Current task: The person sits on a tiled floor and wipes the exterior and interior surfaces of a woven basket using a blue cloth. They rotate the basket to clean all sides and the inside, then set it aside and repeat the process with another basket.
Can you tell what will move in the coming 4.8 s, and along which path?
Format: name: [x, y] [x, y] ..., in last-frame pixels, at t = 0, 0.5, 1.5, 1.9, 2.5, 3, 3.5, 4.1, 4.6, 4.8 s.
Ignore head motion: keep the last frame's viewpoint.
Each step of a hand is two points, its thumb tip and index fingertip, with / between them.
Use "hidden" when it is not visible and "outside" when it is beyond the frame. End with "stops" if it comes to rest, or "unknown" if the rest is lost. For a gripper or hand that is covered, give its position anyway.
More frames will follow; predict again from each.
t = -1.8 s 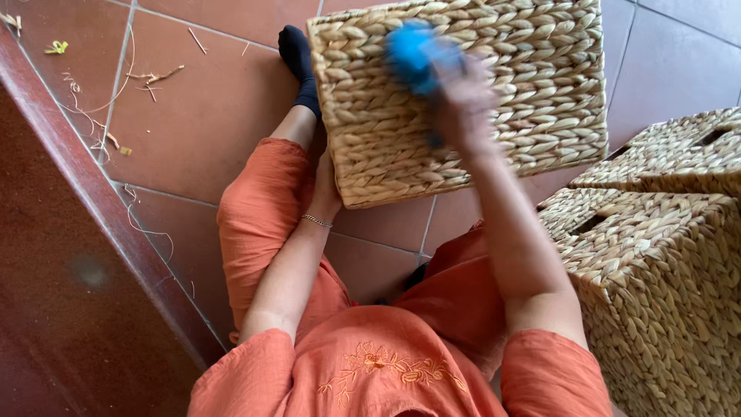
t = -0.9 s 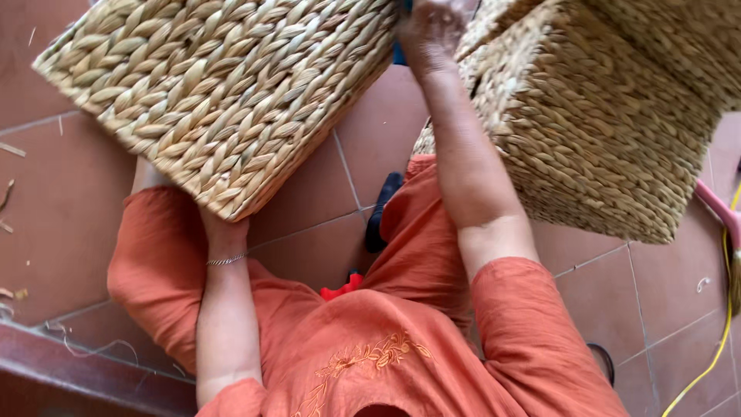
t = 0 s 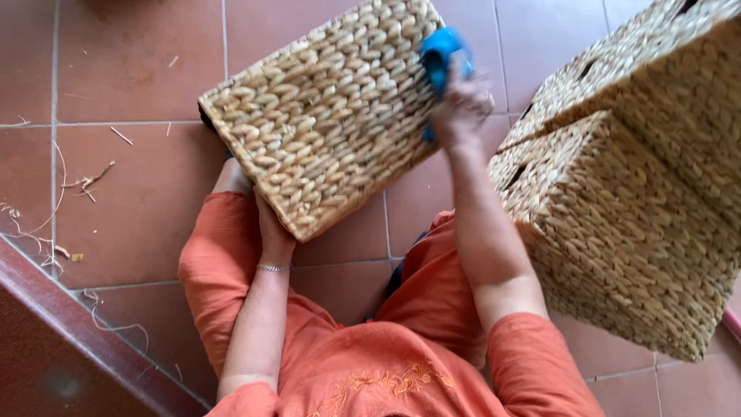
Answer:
blue cloth: [443, 64] [317, 88] [397, 48] [327, 122] [249, 165] [470, 71] [359, 78] [223, 131] [463, 10] [329, 21]
rectangular woven basket: [330, 116] [359, 123] [364, 118] [361, 98] [355, 90] [351, 101] [350, 99] [357, 88] [364, 86] [366, 79]
left hand: [256, 182]/[283, 161] [255, 189]/[257, 168] [271, 183]/[263, 165] [252, 147]/[270, 130] [221, 114]/[251, 101] [227, 115]/[249, 105] [228, 123]/[251, 112] [238, 135]/[255, 120] [252, 135]/[266, 125] [252, 132]/[261, 123]
right hand: [446, 92]/[452, 47] [354, 103]/[333, 79] [413, 56]/[402, 13] [369, 140]/[339, 113] [298, 174]/[264, 146] [463, 82]/[482, 41] [382, 111]/[381, 70] [264, 138]/[235, 104] [457, 34]/outside [343, 60]/[332, 21]

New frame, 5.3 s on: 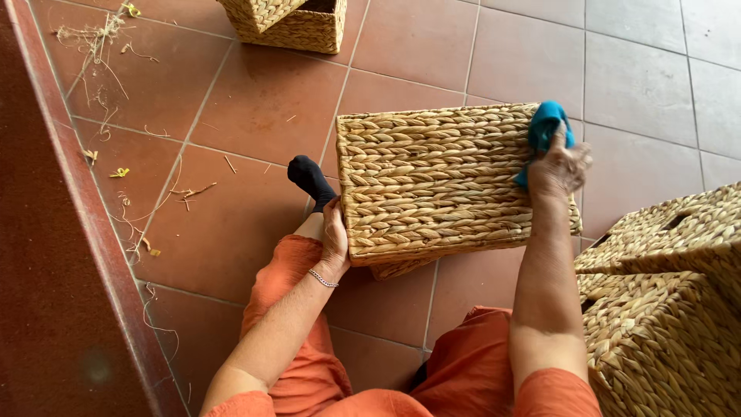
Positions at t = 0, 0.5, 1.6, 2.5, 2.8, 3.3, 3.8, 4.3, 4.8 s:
blue cloth: [546, 130] [364, 219] [556, 226] [607, 213] [586, 207] [583, 234] [614, 220] [356, 193] [476, 116]
rectangular woven basket: [454, 183] [449, 184] [412, 198] [446, 201] [437, 197] [432, 206] [448, 206] [462, 191] [469, 187]
left hand: [335, 200]/[344, 193] [342, 194]/[360, 196] [313, 208]/[337, 198] [318, 185]/[346, 184] [324, 163]/[352, 156] [320, 227]/[316, 181] [334, 215]/[335, 182] [367, 228]/[344, 186] [377, 232]/[350, 179]
right hand: [537, 149]/[556, 115] [397, 236]/[378, 208] [550, 215]/[568, 201] [599, 216]/[611, 201] [586, 212]/[587, 201] [598, 216]/[599, 207] [614, 201]/[651, 189] [388, 221]/[371, 186] [488, 148]/[482, 114]

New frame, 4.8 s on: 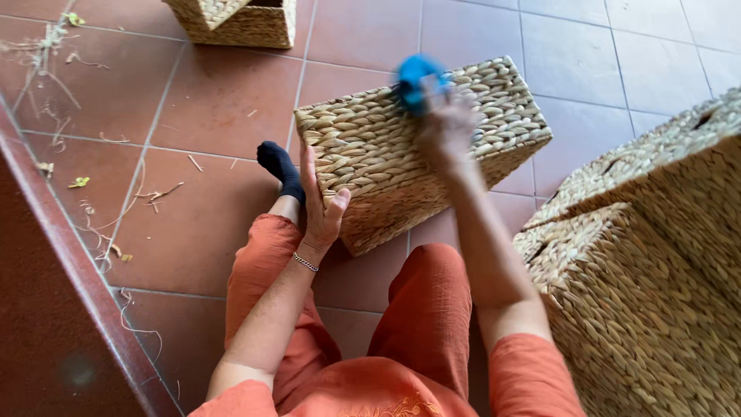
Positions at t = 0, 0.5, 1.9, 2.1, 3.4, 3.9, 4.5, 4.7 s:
blue cloth: [420, 85] [512, 75] [364, 126] [497, 81] [317, 139] [492, 75] [495, 76] [503, 67]
rectangular woven basket: [419, 145] [424, 151] [425, 146] [424, 149] [426, 135] [412, 131] [407, 124] [401, 118]
left hand: [342, 196]/[311, 149] [352, 194]/[314, 152] [341, 190]/[319, 155] [349, 191]/[311, 145] [368, 191]/[326, 146] [370, 183]/[316, 131] [379, 176]/[317, 124] [381, 169]/[318, 119]
right hand: [435, 113]/[426, 81] [500, 104]/[508, 67] [378, 149]/[374, 120] [478, 99]/[493, 73] [332, 167]/[323, 134] [473, 94]/[493, 64] [487, 94]/[498, 67] [490, 85]/[505, 56]

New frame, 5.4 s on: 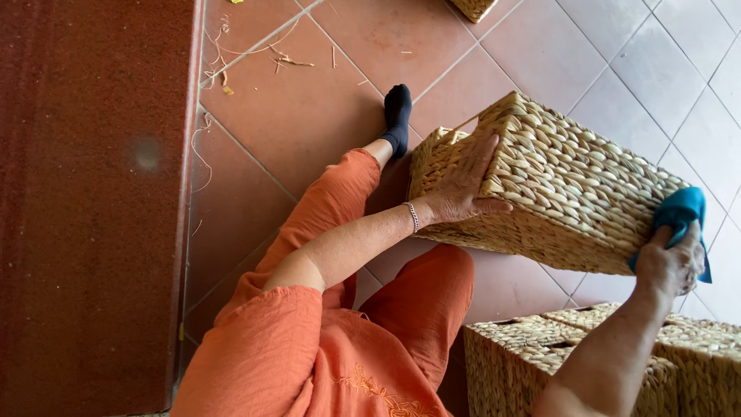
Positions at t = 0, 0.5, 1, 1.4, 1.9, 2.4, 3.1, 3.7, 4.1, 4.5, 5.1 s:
blue cloth: [678, 221] [470, 146] [646, 207] [496, 141] [634, 203] [599, 167] [685, 279] [591, 319] [485, 256] [552, 292] [418, 231]
rectangular woven basket: [565, 185] [562, 200] [569, 205] [563, 209] [566, 210] [566, 211] [552, 231] [496, 212] [481, 224] [489, 234] [494, 221]
left hand: [511, 210]/[498, 130] [479, 209]/[485, 159] [490, 215]/[479, 141] [468, 208]/[463, 151] [480, 215]/[470, 146] [478, 210]/[468, 144] [497, 195]/[491, 132] [391, 236]/[398, 190] [379, 190]/[388, 183] [389, 188]/[397, 179] [394, 194]/[398, 177]
right hand: [655, 216]/[691, 208] [470, 181]/[484, 149] [615, 207]/[653, 198] [493, 171]/[513, 143] [605, 207]/[646, 195] [579, 185]/[607, 164] [677, 279]/[695, 273] [592, 322]/[593, 314] [463, 273]/[487, 263] [542, 304]/[570, 297] [423, 262]/[434, 237]

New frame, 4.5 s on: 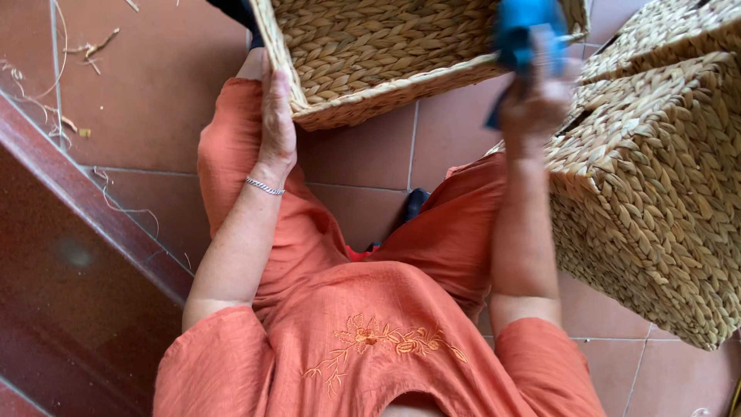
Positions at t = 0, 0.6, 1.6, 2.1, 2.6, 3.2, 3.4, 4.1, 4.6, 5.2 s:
blue cloth: [528, 37] [320, 100] outside outside outside outside outside [306, 98] outside outside
rectangular woven basket: [417, 29] [412, 7] outside outside outside outside outside outside outside outside
left hand: [265, 76]/[277, 55] [277, 78]/[276, 51] [324, 119]/[279, 60] [336, 113]/[287, 58] [335, 108]/[285, 51] [340, 112]/[285, 47] [349, 118]/[286, 45] [354, 104]/[336, 90] [356, 116]/[287, 46] [356, 118]/[282, 48]
right hand: [527, 61]/[551, 26] [357, 126]/[335, 94] outside outside outside outside outside [346, 114]/[301, 107] outside outside

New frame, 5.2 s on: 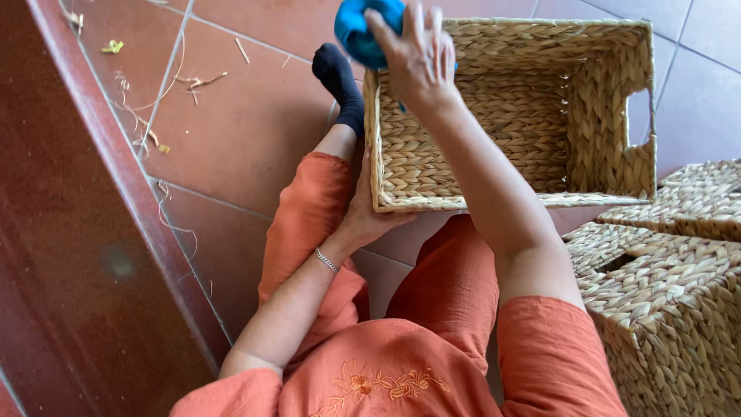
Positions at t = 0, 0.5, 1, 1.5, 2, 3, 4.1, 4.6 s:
blue cloth: [370, 30] [644, 13] [676, 45] [738, 94] [624, 61] [410, 143] [623, 74] [371, 165]
rectangular woven basket: [509, 116] [494, 125] [490, 129] [512, 111] [530, 128] [527, 122] [514, 133] [510, 129]
left hand: [416, 218]/[367, 145] [367, 172]/[368, 148] [391, 114]/[379, 74] [401, 188]/[377, 125] [406, 214]/[384, 176] [406, 214]/[392, 184] [398, 210]/[381, 172] [394, 210]/[392, 185]
right hand: [405, 50]/[374, 15] [653, 23]/[666, 2] [685, 30]/[680, 30] outside [602, 76]/[653, 31] [423, 187]/[420, 144] [609, 96]/[631, 54] [383, 196]/[369, 165]

